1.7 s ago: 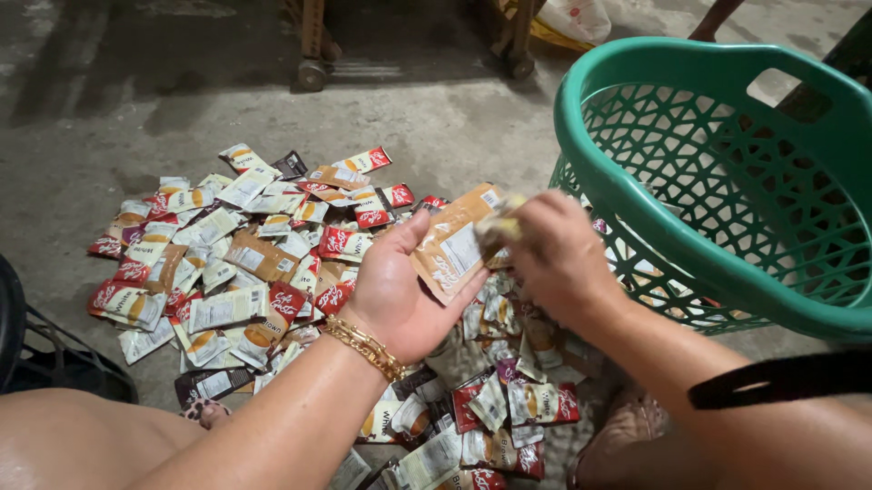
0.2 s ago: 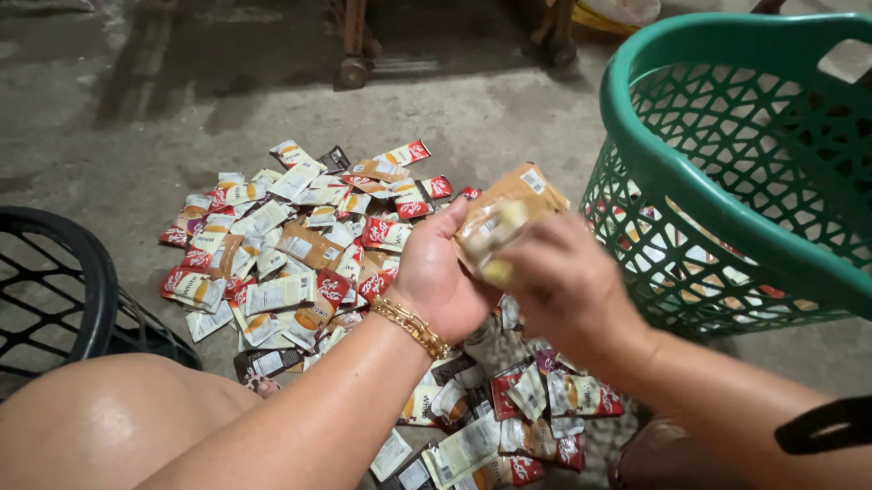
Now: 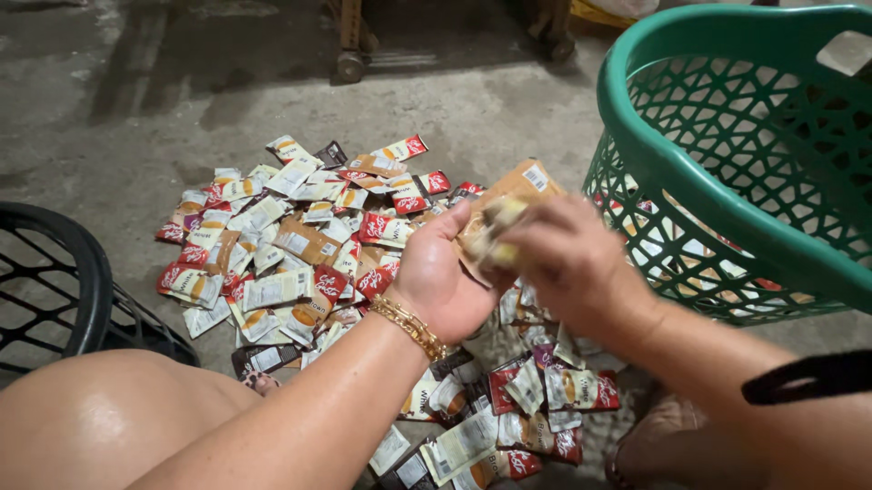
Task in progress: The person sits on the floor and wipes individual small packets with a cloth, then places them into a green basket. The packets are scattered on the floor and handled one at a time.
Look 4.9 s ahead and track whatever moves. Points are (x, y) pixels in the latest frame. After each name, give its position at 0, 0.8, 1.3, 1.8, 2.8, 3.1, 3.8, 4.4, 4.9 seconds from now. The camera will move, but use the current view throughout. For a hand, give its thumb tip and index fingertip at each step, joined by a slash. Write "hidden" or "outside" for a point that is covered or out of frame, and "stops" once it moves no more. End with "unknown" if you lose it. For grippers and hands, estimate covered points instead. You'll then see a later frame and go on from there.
beige and yellow cloth: (496, 234) (571, 249) (597, 258) (588, 257) (517, 255) (519, 247) (492, 254) (536, 218) (516, 230)
brown and red coffee packet: (507, 215) (557, 222) (518, 208) (502, 209) (516, 213) (505, 221) (512, 213) (496, 223) (492, 230)
left hand: (468, 197)/(507, 192) (521, 247)/(542, 207) (491, 237)/(470, 162) (456, 183)/(506, 180) (470, 193)/(515, 197) (474, 197)/(518, 197) (465, 196)/(500, 199) (464, 194)/(509, 192) (464, 200)/(504, 198)
right hand: (523, 264)/(510, 245) (569, 168)/(553, 194) (569, 190)/(557, 212) (564, 184)/(557, 202) (527, 265)/(497, 236) (531, 256)/(503, 225) (512, 279)/(481, 250) (537, 227)/(520, 201) (518, 258)/(504, 221)

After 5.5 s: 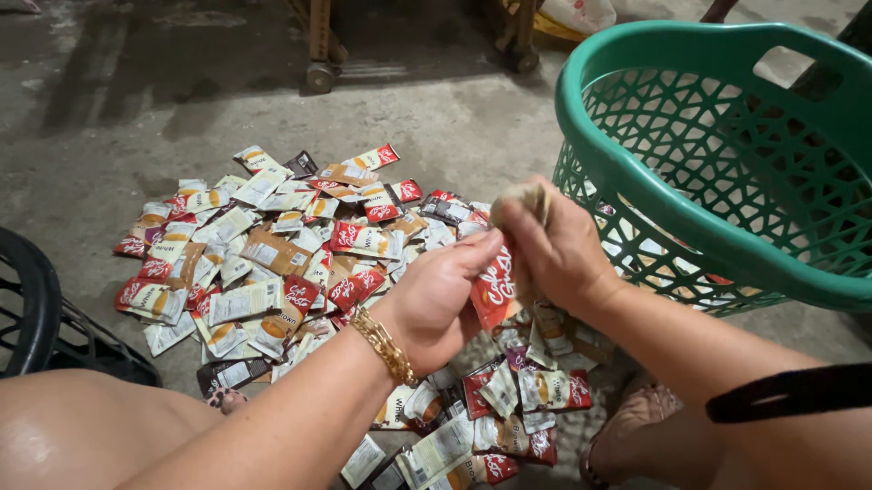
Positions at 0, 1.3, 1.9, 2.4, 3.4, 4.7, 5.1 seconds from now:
beige and yellow cloth: (523, 207) (452, 260) (442, 265) (444, 264) (536, 173) (531, 234) (479, 249)
brown and red coffee packet: (497, 272) (454, 219) (461, 217) (470, 212) (505, 269) hidden hidden
left hand: (494, 234)/(527, 238) (412, 201)/(460, 207) (413, 203)/(460, 208) (419, 204)/(468, 209) (490, 230)/(527, 232) (467, 199)/(471, 205) (371, 282)/(369, 287)
right hand: (511, 205)/(506, 211) (459, 278)/(440, 244) (471, 275)/(433, 247) (466, 272)/(435, 247) (530, 163)/(520, 180) (531, 255)/(533, 203) (482, 272)/(477, 233)

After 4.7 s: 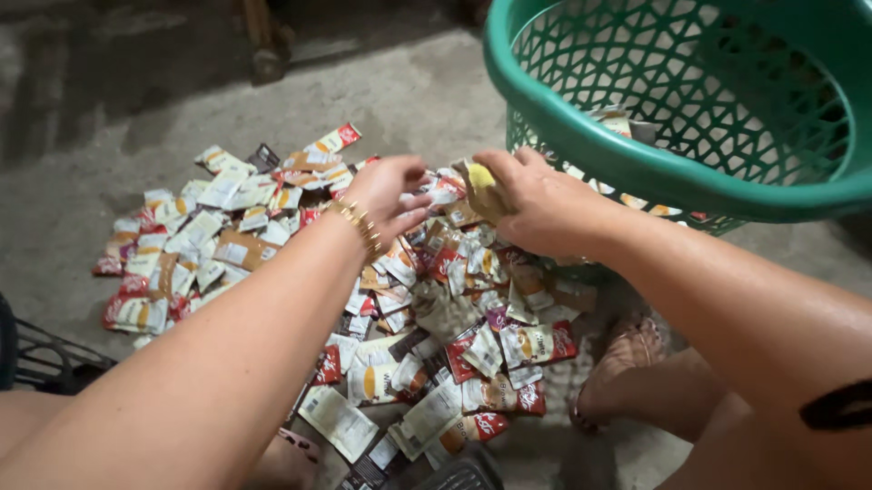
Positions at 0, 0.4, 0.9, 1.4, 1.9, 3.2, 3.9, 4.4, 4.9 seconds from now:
beige and yellow cloth: (482, 191) (435, 214) (420, 242) (422, 237) (419, 218) (423, 169) (490, 225) (501, 225) (455, 153)
brown and red coffee packet: hidden hidden (321, 259) (317, 256) (324, 257) (415, 184) (464, 169) (445, 168) (401, 186)
left hand: (418, 164)/(426, 169) (351, 264)/(351, 269) (336, 269)/(339, 275) (322, 268)/(326, 269) (317, 254)/(324, 255) (376, 158)/(410, 141) (453, 216)/(463, 164) (360, 153)/(434, 155) (369, 165)/(408, 149)
right hand: (483, 212)/(482, 157) (440, 237)/(432, 197) (429, 263)/(420, 229) (431, 253)/(425, 224) (415, 239)/(423, 211) (441, 191)/(429, 178) (472, 134)/(458, 154) (476, 100)/(462, 128) (459, 175)/(445, 156)

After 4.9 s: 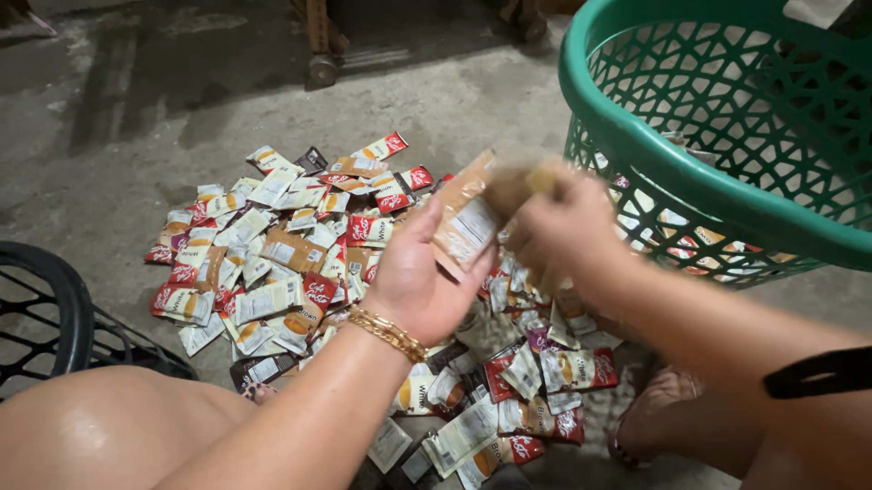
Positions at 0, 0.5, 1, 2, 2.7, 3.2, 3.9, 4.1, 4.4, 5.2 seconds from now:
beige and yellow cloth: (520, 188) (469, 229) (460, 235) (542, 190) (507, 181) (481, 213) (536, 251) (544, 256) (537, 238) (501, 277)
brown and red coffee packet: (466, 218) (471, 206) (467, 203) (484, 224) (463, 219) (459, 222) (515, 152) (673, 140) hidden hidden
left hand: (435, 195)/(475, 182) (434, 196)/(472, 186) (427, 199)/(479, 194) (452, 190)/(495, 176) (435, 186)/(469, 173) (428, 195)/(466, 184) (464, 129)/(492, 132) (623, 112)/(628, 114) (573, 145)/(577, 140) (417, 281)/(416, 283)
right hand: (524, 210)/(509, 189) (500, 252)/(476, 226) (493, 261)/(464, 240) (527, 163)/(512, 159) (503, 194)/(486, 188) (490, 229)/(485, 211) (526, 277)/(542, 262) (529, 263)/(559, 250) (539, 250)/(554, 241) (492, 292)/(520, 280)

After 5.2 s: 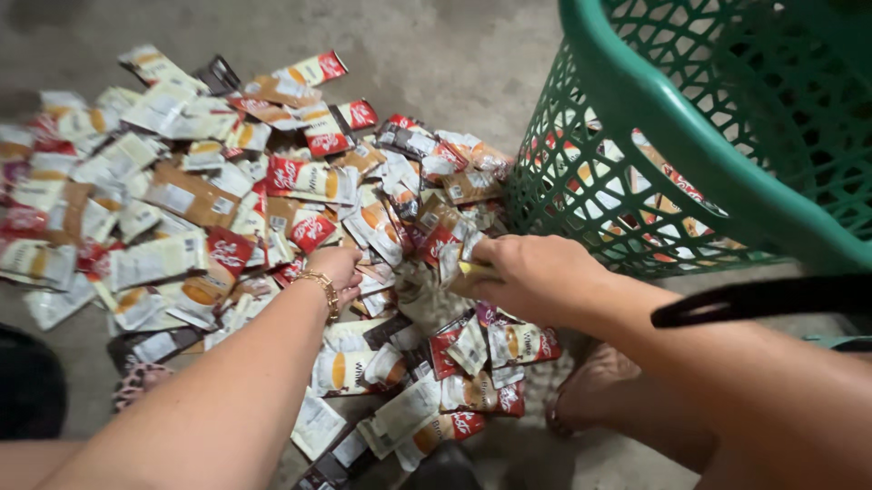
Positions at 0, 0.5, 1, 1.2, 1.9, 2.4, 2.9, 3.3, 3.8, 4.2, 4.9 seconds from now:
beige and yellow cloth: (470, 272) (464, 264) (468, 258) (466, 252) (488, 231) (592, 302) (437, 337) (463, 315) (410, 385) (467, 303) (427, 367)
brown and red coffee packet: (376, 227) (376, 227) (370, 225) (371, 226) (383, 208) (458, 240) (478, 289) (440, 313) (455, 295) (435, 317) (457, 302)
left hand: (360, 253)/(358, 253) (378, 246)/(377, 247) (384, 236)/(385, 239) (376, 222)/(383, 227) (337, 220)/(320, 219) (413, 262)/(462, 206) (405, 303)/(474, 266) (404, 323)/(466, 251) (395, 329)/(459, 261) (395, 331)/(457, 253) (392, 337)/(463, 265)
right hand: (459, 292)/(490, 275) (458, 279)/(482, 262) (465, 270)/(481, 253) (469, 268)/(486, 253) (498, 252)/(495, 222) (557, 269)/(531, 234) (485, 379)/(460, 342) (495, 343)/(475, 319) (467, 386)/(436, 374) (491, 322)/(475, 308) (464, 390)/(442, 378)

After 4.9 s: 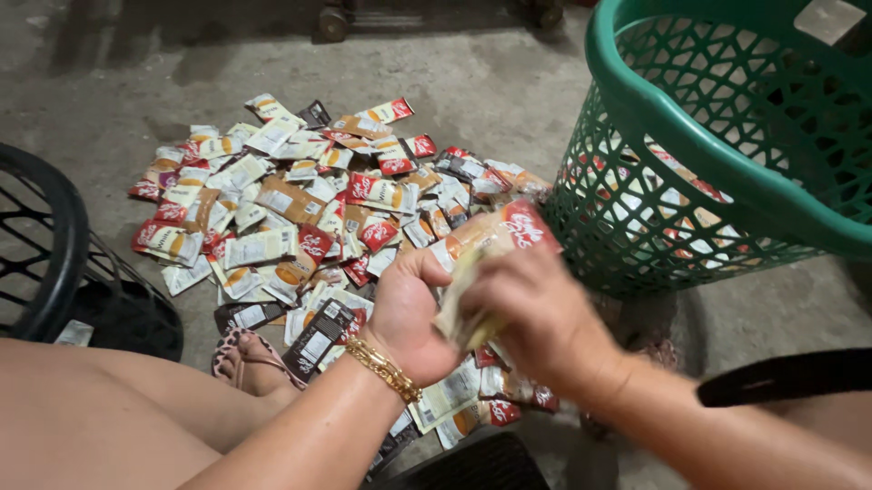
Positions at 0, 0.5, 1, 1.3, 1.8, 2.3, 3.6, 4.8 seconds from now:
beige and yellow cloth: (470, 297) (477, 293) (571, 277) (597, 257) (599, 231) (515, 233) (481, 274) (475, 288)
brown and red coffee packet: (493, 245) (494, 248) (526, 288) (540, 244) (508, 248) (500, 247) (503, 238) (509, 244)
left hand: (447, 266)/(499, 220) (454, 277)/(504, 228) (496, 320)/(541, 283) (482, 236)/(477, 206) (460, 224)/(501, 200) (453, 223)/(496, 202) (459, 227)/(497, 207) (463, 232)/(501, 213)
right hand: (497, 319)/(481, 301) (503, 316)/(486, 294) (553, 235)/(537, 247) (590, 183)/(569, 196) (586, 200)/(581, 188) (545, 249)/(527, 226) (511, 301)/(497, 282) (505, 302)/(487, 287)

